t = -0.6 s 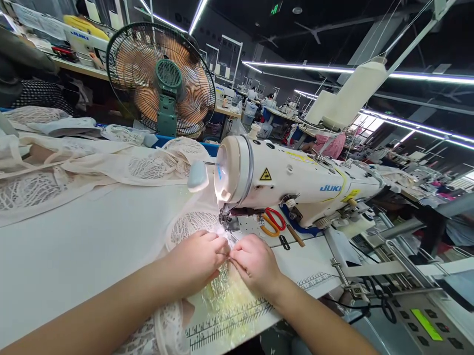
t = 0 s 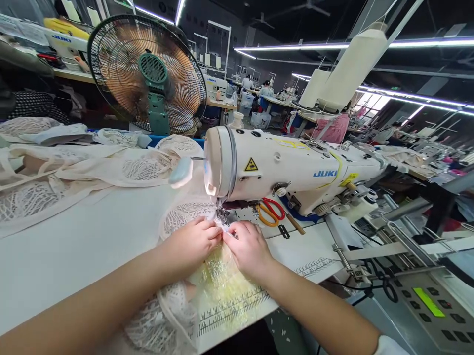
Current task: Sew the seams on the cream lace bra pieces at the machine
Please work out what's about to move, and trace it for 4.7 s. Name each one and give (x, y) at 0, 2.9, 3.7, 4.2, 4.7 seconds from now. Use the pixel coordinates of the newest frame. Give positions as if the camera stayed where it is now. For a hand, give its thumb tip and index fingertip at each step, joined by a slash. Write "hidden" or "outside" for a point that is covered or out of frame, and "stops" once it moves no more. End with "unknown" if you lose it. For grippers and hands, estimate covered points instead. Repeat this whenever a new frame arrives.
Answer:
cream lace bra: (178, 271) (196, 253) (195, 254) (197, 246) (198, 238)
left hand: (213, 244)/(220, 247) (195, 235)/(206, 226) (198, 232)/(214, 221) (200, 226)/(212, 220) (202, 241)/(198, 226)

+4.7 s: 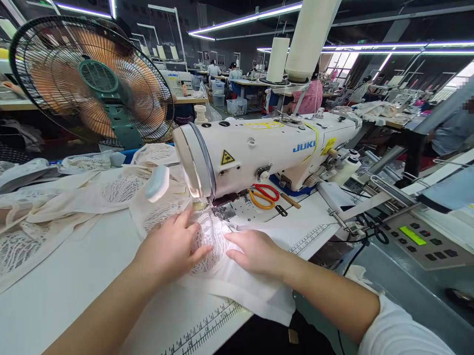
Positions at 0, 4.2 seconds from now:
right hand: (229, 253)/(228, 246) (253, 257)/(246, 254)

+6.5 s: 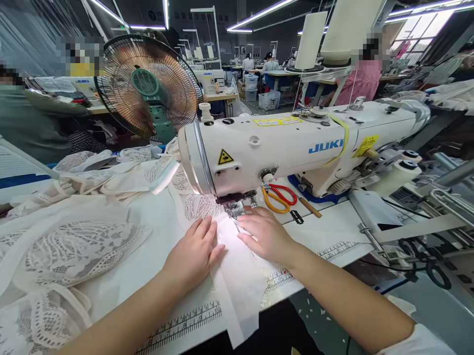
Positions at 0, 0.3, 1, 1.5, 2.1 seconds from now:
cream lace bra: (211, 227) (212, 224) (206, 213) (198, 204) (193, 193)
left hand: (222, 244)/(215, 225) (226, 245)/(219, 222) (226, 260)/(230, 235) (229, 259)/(236, 252) (223, 244)/(236, 241)
right hand: (237, 233)/(238, 232) (241, 230)/(241, 231) (268, 270)/(255, 275) (255, 259)/(248, 260) (242, 246)/(238, 239)

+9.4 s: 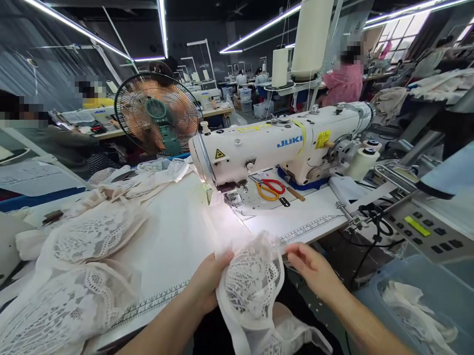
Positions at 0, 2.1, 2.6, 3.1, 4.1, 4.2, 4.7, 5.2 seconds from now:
cream lace bra: hidden (253, 274) (243, 262) (229, 248) (219, 236) (219, 236) (214, 236) (203, 245)

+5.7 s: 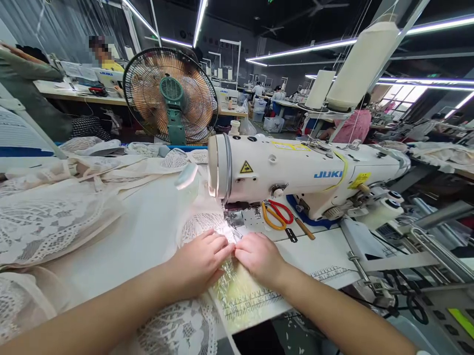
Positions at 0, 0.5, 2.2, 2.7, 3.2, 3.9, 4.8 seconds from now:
cream lace bra: (189, 276) (190, 274) (184, 258) (190, 264) (203, 253) (207, 250) (208, 246)
left hand: (219, 267)/(230, 260) (220, 249)/(229, 248) (208, 257)/(214, 256) (214, 222)/(208, 225) unknown
right hand: (236, 252)/(238, 259) (236, 249)/(233, 253) (239, 265)/(236, 258) (207, 284)/(207, 275) (232, 259)/(227, 259) (231, 254)/(231, 256) (230, 250)/(231, 252)

